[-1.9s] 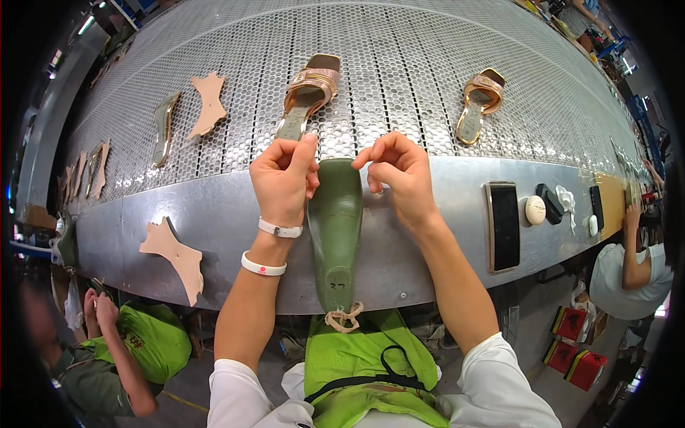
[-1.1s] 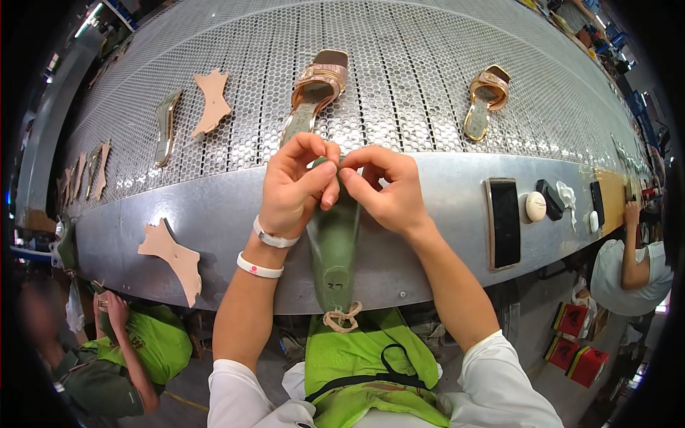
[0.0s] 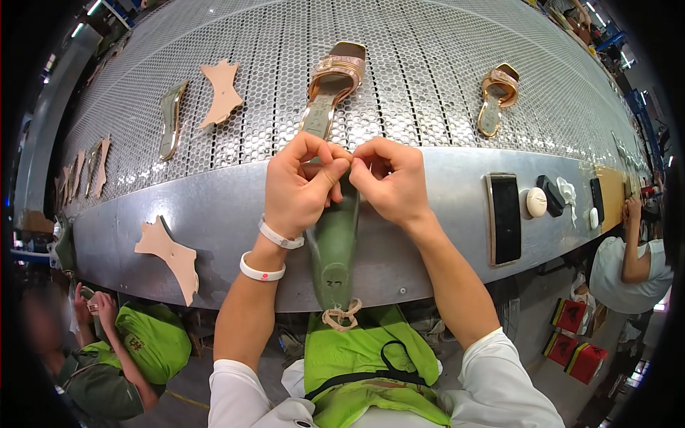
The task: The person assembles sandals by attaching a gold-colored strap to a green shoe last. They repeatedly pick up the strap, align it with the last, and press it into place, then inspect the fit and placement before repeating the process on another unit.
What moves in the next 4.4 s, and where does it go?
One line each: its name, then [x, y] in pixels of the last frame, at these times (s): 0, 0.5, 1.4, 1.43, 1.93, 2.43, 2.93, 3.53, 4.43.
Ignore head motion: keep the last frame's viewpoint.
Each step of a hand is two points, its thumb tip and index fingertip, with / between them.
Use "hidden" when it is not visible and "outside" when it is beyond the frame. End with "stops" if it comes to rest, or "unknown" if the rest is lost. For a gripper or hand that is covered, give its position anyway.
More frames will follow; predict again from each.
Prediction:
left hand: [344, 162]/[328, 161] [324, 159]/[318, 164] [268, 181]/[258, 166] [261, 185]/[253, 168] [239, 202]/[229, 178] [230, 208]/[220, 182] [257, 172]/[260, 160] [258, 178]/[261, 176] [232, 168]/[231, 167]
right hand: [354, 162]/[356, 164] [348, 150]/[347, 152] [349, 137]/[350, 134] [349, 137]/[349, 135] [362, 150]/[358, 153] [343, 175]/[348, 164] [285, 166]/[282, 163] [268, 175]/[268, 174] [244, 185]/[235, 171]

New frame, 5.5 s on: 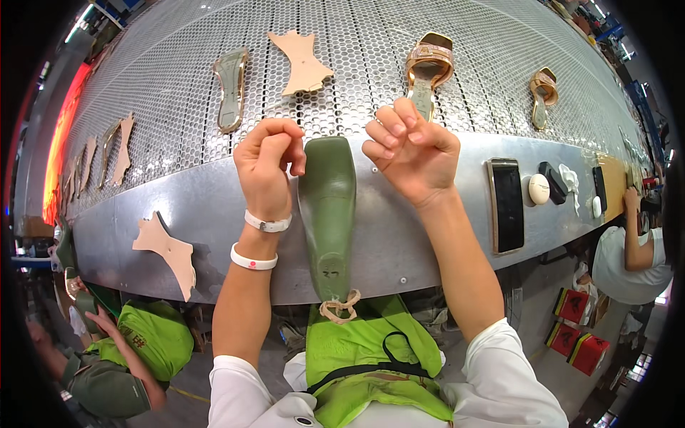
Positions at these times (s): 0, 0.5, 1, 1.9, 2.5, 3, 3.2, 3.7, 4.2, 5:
green shoe last: [329, 216] [329, 216] [329, 216] [329, 216] [329, 216] [329, 216] [329, 216] [329, 216] [329, 216] [224, 303]
gold-edged sandal sole: [230, 90] [230, 90] [230, 90] [230, 90] [230, 90] [230, 90] [230, 90] [248, 58] [249, 345] [296, 297]
rose-gold strap with beige lining: [302, 63] [302, 63] [302, 63] [302, 63] [302, 63] [302, 63] [291, 50] [230, 144] [176, 340] [189, 315]
left hand: [283, 126]/[288, 143] [290, 144]/[295, 155] [341, 174]/[335, 161] [296, 164]/[287, 160] [278, 165]/[274, 157] [222, 145]/[217, 154] [216, 149]/[213, 158] [151, 182]/[166, 194] [195, 364]/[192, 333] [226, 333]/[215, 299]
right hand: [421, 134]/[416, 126] [453, 94]/[376, 63] [410, 116]/[333, 77] [355, 112]/[303, 90] [287, 104]/[280, 83] [282, 63]/[302, 47] [262, 87]/[303, 52] [273, 86]/[290, 61] [282, 392]/[260, 344] [329, 281]/[291, 266]

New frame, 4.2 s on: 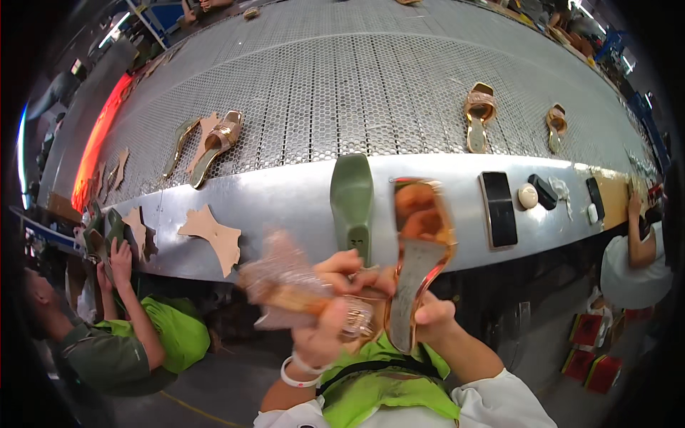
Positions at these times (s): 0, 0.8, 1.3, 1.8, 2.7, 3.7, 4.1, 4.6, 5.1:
green shoe last: [352, 205] [353, 262] [363, 315] [345, 324] [331, 323] [291, 310] [291, 310] [291, 310] [280, 356]
gold-edged sandal sole: [417, 262] [413, 255] [366, 275] [345, 291] [333, 288] [302, 282] [302, 282] [302, 282] [267, 332]
rose-gold strap with beige lining: [305, 294] [289, 290] [290, 314] [302, 305] [292, 299] [321, 339] [325, 334] [320, 332] [282, 363]
left hand: [339, 307]/[335, 280] [333, 302]/[320, 274] [330, 344]/[321, 318] [333, 322]/[324, 311] [323, 319]/[312, 308] [286, 323]/[285, 326] [291, 314]/[299, 318] [284, 312]/[295, 319] [249, 327]/[262, 331]
right hand: [427, 313]/[393, 289] [433, 246]/[396, 242] [366, 314]/[346, 307] [362, 329]/[331, 347] [351, 330]/[335, 329] [347, 323]/[348, 319] [348, 311]/[344, 310] [340, 307]/[332, 310] [286, 340]/[288, 337]

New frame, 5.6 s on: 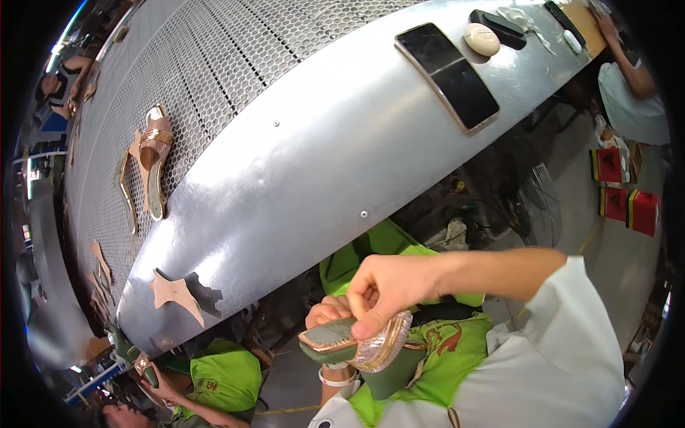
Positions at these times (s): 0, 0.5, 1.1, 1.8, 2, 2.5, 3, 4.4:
green shoe last: [375, 367] [344, 376] [383, 353] [364, 366] [357, 380] [357, 371] [379, 361] [297, 377]
gold-edged sandal sole: [340, 334] [325, 340] [371, 293] [357, 314] [349, 345] [348, 334] [373, 316] [276, 348]
rose-gold strap with beige lining: [381, 342] [364, 355] [363, 338] [352, 347] [347, 374] [343, 354] [366, 331] [317, 352]
left hand: [326, 318]/[338, 317] [324, 323]/[333, 320] [338, 324]/[337, 325] [337, 329]/[339, 337] [347, 351]/[345, 353] [347, 362]/[337, 331] [358, 350]/[364, 348] [322, 386]/[338, 334]
right hand: [356, 339]/[372, 328] [352, 369]/[354, 346] [360, 308]/[369, 270] [344, 333]/[362, 302] [341, 363]/[350, 326] [356, 349]/[325, 317] [383, 311]/[362, 296] [332, 346]/[329, 326]

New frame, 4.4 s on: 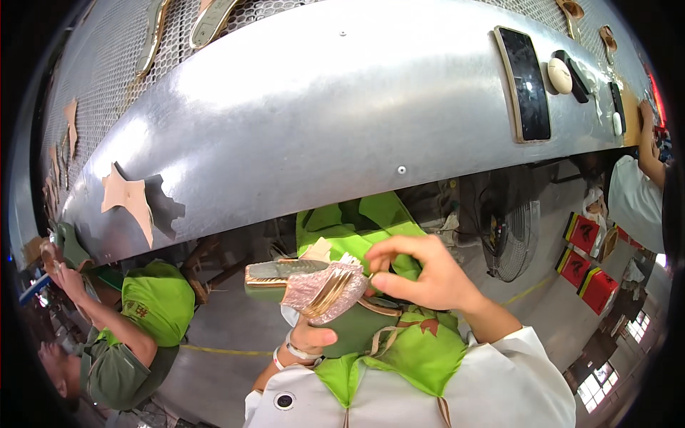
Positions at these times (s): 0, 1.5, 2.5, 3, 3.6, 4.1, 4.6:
green shoe last: [337, 321] [343, 290] [362, 289] [365, 285] [368, 280] [370, 282] [374, 283]
gold-edged sandal sole: [305, 276] [344, 282] [363, 285] [366, 280] [369, 276] [370, 278] [375, 278]
rose-gold strap with beige lining: [326, 291] [340, 297] [360, 299] [363, 290] [366, 281] [368, 282] [372, 287]
left hand: [333, 335]/[352, 273] [275, 281]/[323, 246] [318, 299]/[331, 247] [338, 300]/[329, 240] [358, 303]/[323, 237] [363, 312]/[323, 242] [389, 328]/[332, 239]
right hand: [374, 284]/[371, 259] [402, 270]/[351, 233] [393, 304]/[369, 244] [394, 304]/[375, 236] [393, 316]/[380, 237] [386, 325]/[387, 236] [394, 324]/[389, 238]

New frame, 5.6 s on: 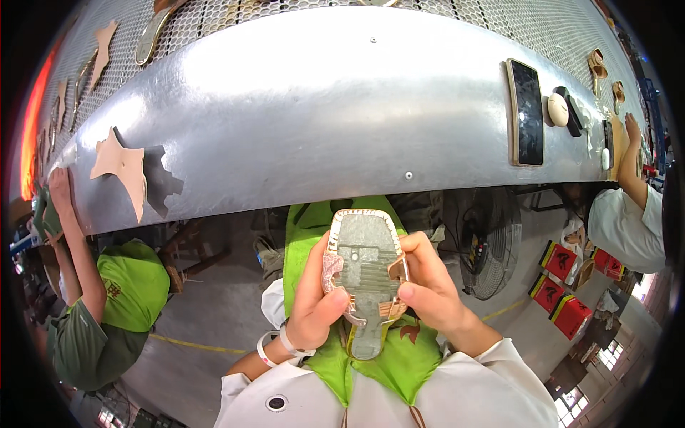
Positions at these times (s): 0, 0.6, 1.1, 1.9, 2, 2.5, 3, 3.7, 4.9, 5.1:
green shoe last: [365, 282] [365, 280] [370, 280] [326, 252] [323, 257] [320, 250] [196, 87] [169, 91] [121, 68] [121, 68]
gold-edged sandal sole: [365, 278] [366, 277] [370, 277] [348, 204] [345, 207] [549, 9] [553, 5] stops
rose-gold strap with beige lining: [365, 287] [365, 286] [369, 284] [331, 226] [329, 228] outside [571, 7] stops
gold-edged sandal sole: outside outside outside outside outside outside outside outside [205, 61] [218, 164]
rose-gold strap with beige lining: hidden hidden hidden outside outside outside outside outside [150, 145] [178, 221]
left hand: [338, 289]/[340, 231] [332, 269]/[346, 229] [343, 311]/[369, 262] [366, 265]/[341, 227] [363, 270]/[336, 230] [340, 281]/[309, 233] [213, 142]/[183, 113] [205, 135]/[179, 106] [175, 238]/[158, 144] [218, 251]/[214, 188]
right hand: [399, 291]/[384, 249] [396, 281]/[387, 248] [401, 277]/[388, 243] [362, 293]/[382, 257] [362, 293]/[379, 258] [566, 64]/[537, 52] outside outside [233, 215]/[260, 67] [253, 287]/[247, 180]

